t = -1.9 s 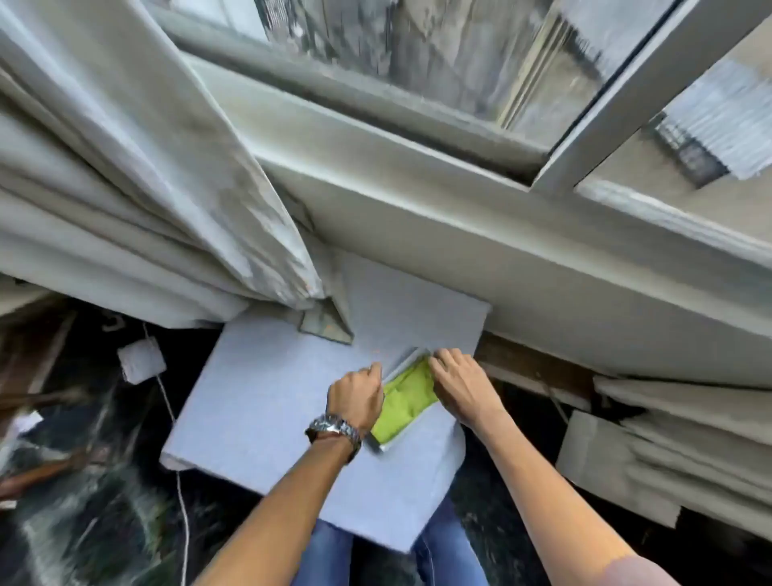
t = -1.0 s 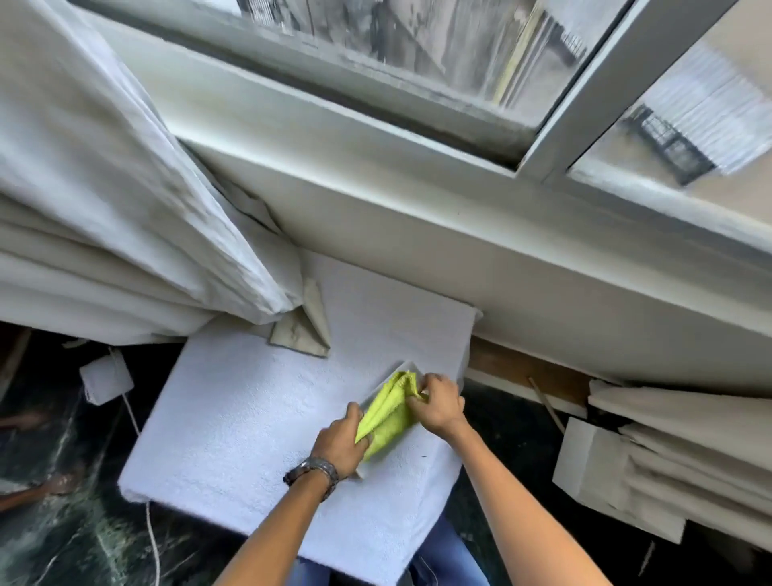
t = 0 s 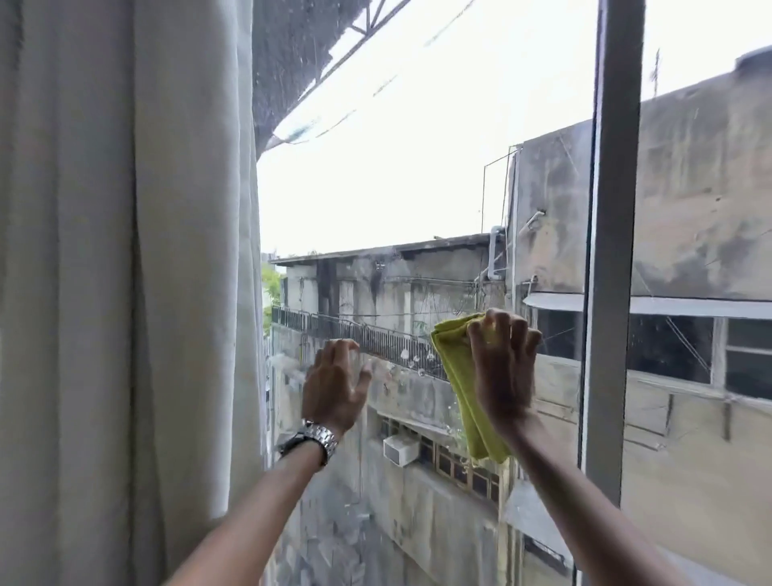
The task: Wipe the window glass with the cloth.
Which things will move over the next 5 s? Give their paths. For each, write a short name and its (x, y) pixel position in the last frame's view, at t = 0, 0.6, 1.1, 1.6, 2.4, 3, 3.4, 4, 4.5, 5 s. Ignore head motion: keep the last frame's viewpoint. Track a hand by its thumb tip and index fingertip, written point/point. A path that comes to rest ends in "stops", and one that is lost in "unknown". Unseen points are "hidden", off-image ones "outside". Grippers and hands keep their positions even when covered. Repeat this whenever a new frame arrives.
yellow-green folded cloth: (473, 384) (469, 362) (436, 411) (422, 376) (427, 408) (417, 419) (448, 341) (439, 374) (397, 292) (461, 357)
left hand: (365, 364)/(354, 349) (334, 329)/(328, 302) (330, 334)/(326, 301) (330, 336)/(324, 304) (331, 337)/(322, 306) (330, 335)/(324, 305) (330, 335)/(322, 304) (327, 338)/(319, 307) stops
right hand: (482, 349)/(481, 334) (411, 344)/(448, 310) (373, 441)/(388, 381) (358, 405)/(382, 339) (366, 442)/(388, 373) (355, 448)/(377, 381) (387, 338)/(434, 287) (382, 413)/(392, 342) (337, 315)/(357, 253) (405, 384)/(412, 318)

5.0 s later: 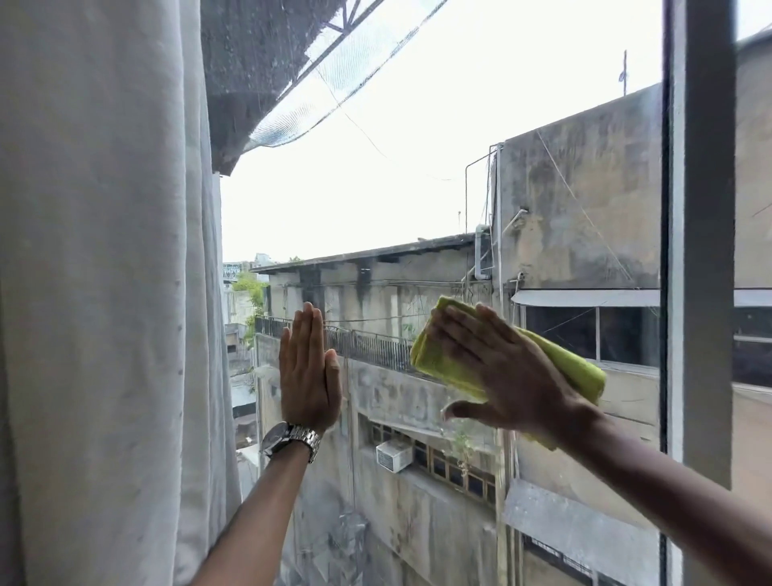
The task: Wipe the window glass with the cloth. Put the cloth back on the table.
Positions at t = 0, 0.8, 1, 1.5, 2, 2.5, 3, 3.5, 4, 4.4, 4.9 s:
yellow-green folded cloth: (507, 369) (538, 431) (528, 400) (531, 404) (401, 219) (508, 414) (390, 334) (507, 290) (421, 363) (496, 529) hidden
left hand: (326, 351)/(313, 314) (324, 351)/(314, 313) (325, 351)/(314, 313) (328, 351)/(316, 314) (322, 352)/(308, 315) (322, 354)/(306, 318) (318, 354)/(304, 317) (322, 350)/(306, 316) (389, 403)/(382, 378) (476, 544)/(476, 527) unknown
right hand: (437, 407)/(438, 321) (465, 430)/(505, 359) (495, 402)/(499, 347) (494, 401)/(526, 362) (356, 217)/(404, 177) (467, 395)/(524, 367) (344, 346)/(378, 294) (441, 295)/(509, 245) (403, 370)/(423, 326) (487, 476)/(495, 444) outside

